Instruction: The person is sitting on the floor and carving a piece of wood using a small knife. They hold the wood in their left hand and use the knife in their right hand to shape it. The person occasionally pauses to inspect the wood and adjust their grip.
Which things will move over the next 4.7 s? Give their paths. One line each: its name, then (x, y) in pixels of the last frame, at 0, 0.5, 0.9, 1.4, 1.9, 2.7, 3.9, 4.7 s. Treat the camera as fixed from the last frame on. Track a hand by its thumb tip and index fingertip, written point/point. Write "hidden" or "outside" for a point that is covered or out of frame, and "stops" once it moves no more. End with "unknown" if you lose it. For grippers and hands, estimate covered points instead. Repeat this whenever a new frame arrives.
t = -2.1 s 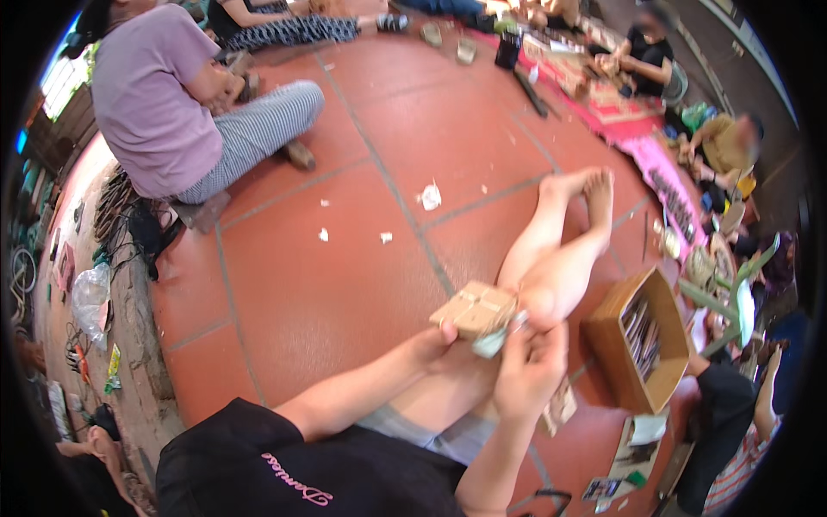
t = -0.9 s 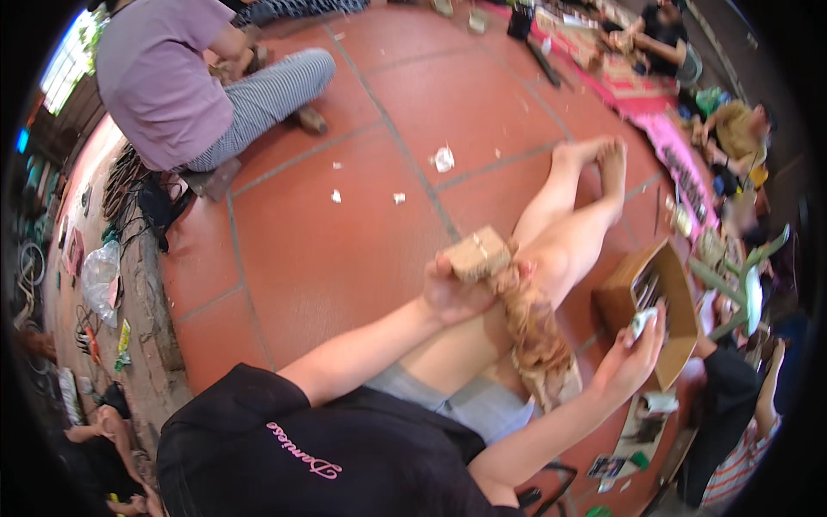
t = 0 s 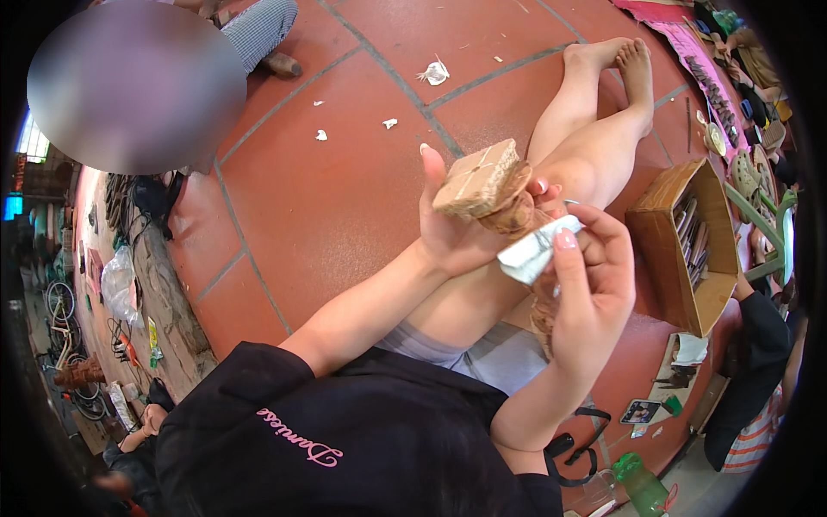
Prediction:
carved wooden statue: (519, 225) (525, 265) (518, 256) (526, 248) (526, 257) (529, 246) (532, 248) (535, 249)
folded pale blue sandpaper: (536, 249) (507, 225) (504, 216) (533, 193) (520, 212) (539, 195) (554, 181) (582, 170)
left hand: (418, 148)/(531, 160) (416, 148)/(525, 163) (424, 146)/(519, 154) (434, 141)/(527, 150) (429, 146)/(522, 155) (426, 145)/(533, 153) (437, 146)/(526, 154) (437, 142)/(522, 152)
right hand: (566, 235)/(575, 208) (532, 210)/(540, 191) (530, 189)/(536, 178) (553, 175)/(560, 170) (547, 189)/(550, 180) (561, 178)/(572, 172) (576, 168)/(582, 162) (605, 163)/(611, 159)

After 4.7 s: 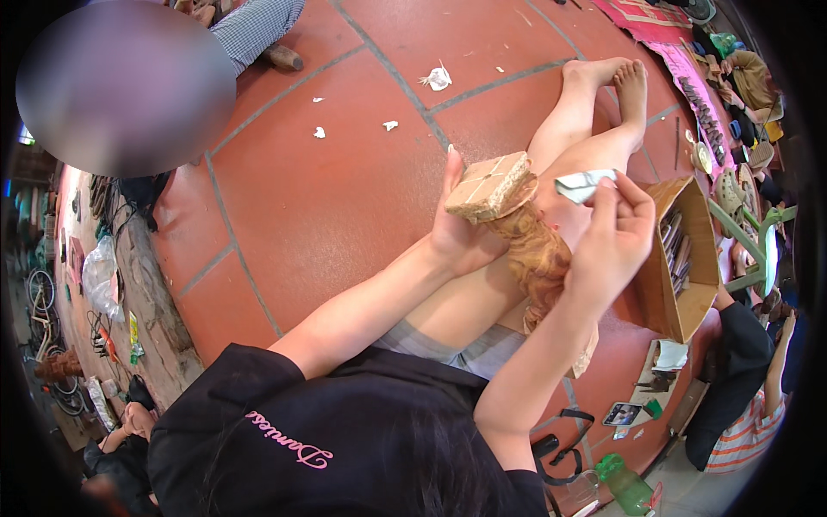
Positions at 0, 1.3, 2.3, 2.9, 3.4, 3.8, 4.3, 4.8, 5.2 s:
carved wooden statue: (538, 256) (516, 273) (529, 275) (527, 274) (525, 271) (525, 271) (526, 272) (523, 270) (520, 267)
folded pale blue sandpaper: (584, 185) (562, 260) (610, 222) (614, 192) (622, 198) (623, 204) (626, 211) (608, 216) (592, 210)
right hand: (607, 180)/(611, 176) (585, 244)/(584, 224) (630, 218)/(627, 200) (632, 213)/(636, 192) (634, 223)/(647, 213) (633, 226)/(648, 223) (634, 231)/(650, 223) (611, 230)/(633, 205) (600, 227)/(617, 209)

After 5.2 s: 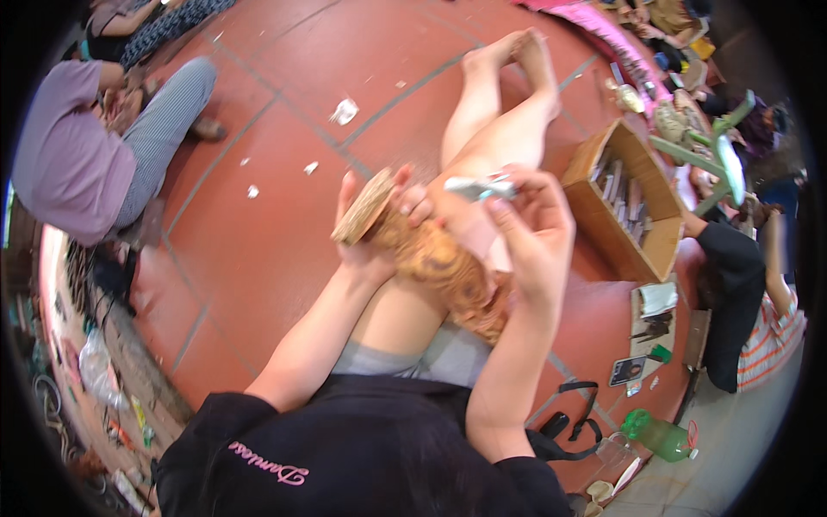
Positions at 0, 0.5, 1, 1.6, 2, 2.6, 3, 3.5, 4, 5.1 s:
carved wooden statue: (438, 261) (446, 271) (448, 273) (461, 238) (465, 261) (477, 261) (479, 253) hidden hidden (475, 252)
folded pale blue sandpaper: (479, 186) (472, 178) (482, 179) (516, 196) (513, 194) (497, 208) (484, 198) hidden hidden (489, 205)
left hand: (351, 174)/(415, 171) (352, 174)/(407, 168) (357, 180)/(409, 167) (388, 170)/(418, 157) (359, 206)/(430, 173) (438, 202)/(449, 169) (449, 200)/(454, 169) (424, 208)/(443, 170) (393, 208)/(407, 167) (432, 209)/(450, 190)
right hand: (492, 199)/(507, 176) (483, 181)/(488, 156) (492, 180)/(501, 149) (526, 195)/(525, 179) (521, 200)/(521, 185) (503, 206)/(513, 180) (486, 194)/(514, 174) (454, 201)/(500, 174) (384, 205)/(411, 172) (488, 202)/(505, 192)

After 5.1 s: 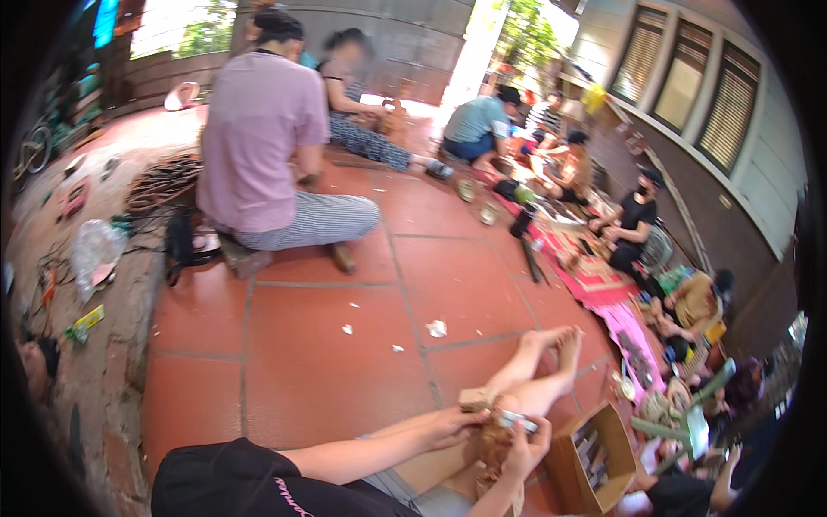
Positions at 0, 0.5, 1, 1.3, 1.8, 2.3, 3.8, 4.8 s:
folded pale blue sandpaper: (517, 421) (519, 421) (495, 427) (496, 427) (490, 428) (498, 419) (508, 413) (479, 412)
left hand: (484, 414)/(495, 409) (480, 411)/(490, 405) (481, 413)/(489, 407) (481, 416)/(490, 407) (477, 417)/(487, 404) (472, 412)/(483, 399) (471, 397)/(484, 392) (462, 395)/(478, 386)
right hand: (517, 420)/(528, 418) (520, 415)/(528, 416) (499, 424)/(507, 421) (496, 425)/(506, 421) (490, 425)/(499, 421) (500, 418)/(506, 414) (508, 413)/(517, 410) (486, 413)/(497, 404)

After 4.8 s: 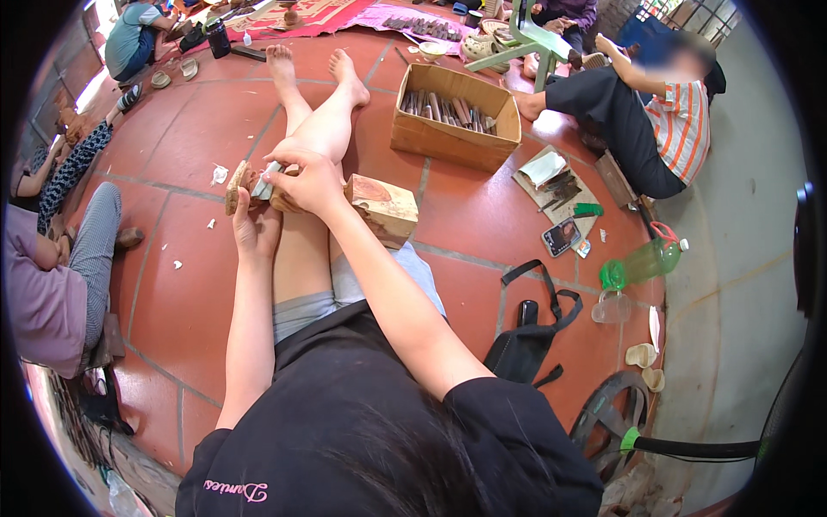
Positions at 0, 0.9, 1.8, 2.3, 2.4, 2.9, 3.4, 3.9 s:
folded pale blue sandpaper: (266, 182) (283, 159) (270, 177) (282, 162) stops
right hand: (271, 176)/(272, 160) (279, 158)/(287, 140) (275, 171)/(279, 160) (286, 157)/(294, 148) (285, 162)/(291, 153) (282, 163)/(291, 155) (277, 169)/(290, 150) (276, 169)/(290, 147)

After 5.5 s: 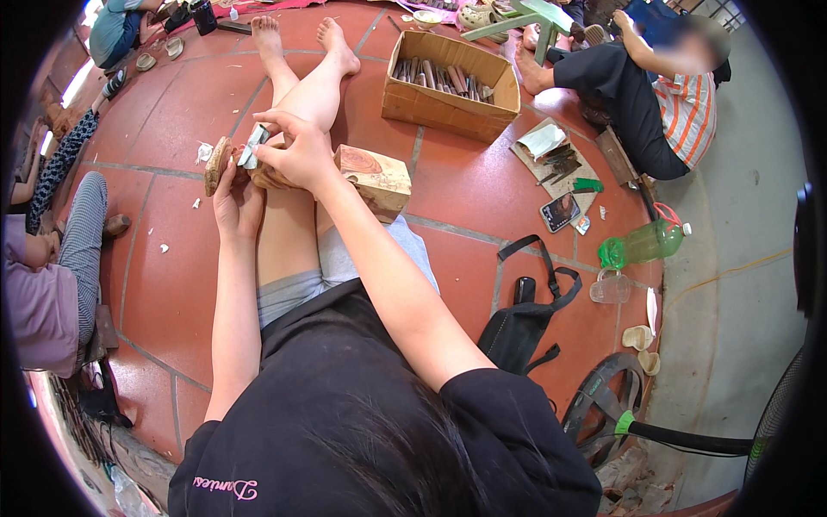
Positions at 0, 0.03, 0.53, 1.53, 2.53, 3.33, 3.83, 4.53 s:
folded pale blue sandpaper: (253, 146) (252, 148) (252, 143) (254, 142) (260, 132) (252, 153) (256, 143) (278, 131)
right hand: (257, 150)/(258, 122) (257, 150)/(257, 122) (259, 146)/(261, 119) (258, 144)/(264, 122) (263, 139)/(271, 113) (257, 149)/(262, 124) (260, 141)/(266, 116) (280, 134)/(283, 112)

